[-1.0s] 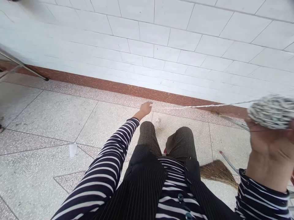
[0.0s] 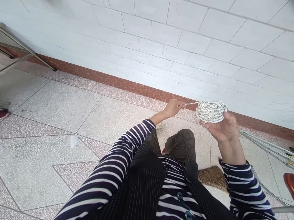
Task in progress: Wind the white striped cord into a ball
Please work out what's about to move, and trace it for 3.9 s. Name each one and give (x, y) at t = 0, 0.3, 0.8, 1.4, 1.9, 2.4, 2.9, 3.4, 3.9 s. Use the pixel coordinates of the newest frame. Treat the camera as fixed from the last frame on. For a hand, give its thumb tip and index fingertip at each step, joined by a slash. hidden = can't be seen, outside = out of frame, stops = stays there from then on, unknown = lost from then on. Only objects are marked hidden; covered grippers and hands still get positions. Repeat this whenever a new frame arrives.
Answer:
white striped cord ball: (212, 111) (208, 118) (221, 117) (223, 125) (206, 118) (233, 121) (219, 125) (217, 131) (200, 122)
left hand: (186, 105)/(184, 110) (179, 103)/(179, 107) (171, 109)/(170, 112) (167, 104)/(169, 103) (189, 117)/(190, 121) (166, 109)/(168, 110) (162, 93)/(163, 96) (182, 58)/(184, 61) (186, 119)/(191, 113)
right hand: (222, 112)/(215, 105) (217, 121)/(207, 111) (235, 125)/(218, 106) (235, 138)/(226, 111) (212, 121)/(205, 109) (248, 127)/(234, 107) (230, 129)/(223, 115) (231, 139)/(223, 120) (207, 126)/(206, 116)

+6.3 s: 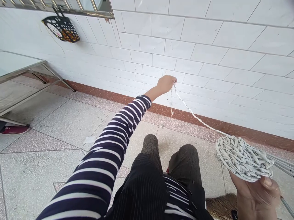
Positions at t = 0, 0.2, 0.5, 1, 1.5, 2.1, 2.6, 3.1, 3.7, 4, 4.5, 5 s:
white striped cord ball: (244, 159) (241, 156) (228, 146) (201, 136) (199, 134) (213, 134) (263, 134) (255, 143) (231, 132) (223, 133) (243, 140) (234, 157)
left hand: (171, 80)/(175, 82) (171, 89)/(175, 90) (172, 111)/(173, 114) (194, 134)/(198, 132) (189, 133)/(193, 132) (175, 125)/(172, 129) (170, 129)/(172, 132) (171, 85)/(174, 88) (194, 184)/(206, 181) (173, 137)/(176, 135) (180, 132)/(178, 134) (168, 98)/(168, 103)
right hand: (260, 167)/(251, 147) (258, 164)/(248, 144) (238, 153)/(231, 137) (205, 138)/(202, 130) (203, 137)/(200, 128) (218, 139)/(213, 126) unknown

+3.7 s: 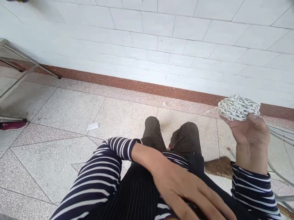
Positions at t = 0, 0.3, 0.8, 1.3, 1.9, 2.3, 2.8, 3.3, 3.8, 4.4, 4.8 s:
white striped cord ball: (239, 108) (230, 109) (249, 115) (236, 132) (197, 131) (190, 131) (196, 123) (194, 111) (201, 112) (186, 111) (179, 127)
left hand: (196, 160)/(208, 156) (173, 117)/(176, 115) (180, 111)/(178, 113) (165, 74)/(166, 80) (177, 126)/(179, 121) (184, 131)/(186, 130) (175, 121)/(176, 122) (174, 125)/(176, 128) (178, 116)/(178, 119) (178, 129)/(176, 135) (177, 120)/(175, 124)
right hand: (245, 113)/(248, 102) (239, 116)/(240, 101) (263, 124)/(262, 106) (249, 143)/(246, 123) (201, 135)/(201, 124) (195, 137)/(192, 124) (203, 124)/(198, 117) (196, 114)/(197, 104) (207, 122)/(203, 104) (183, 117)/(189, 107) (181, 128)/(179, 121)

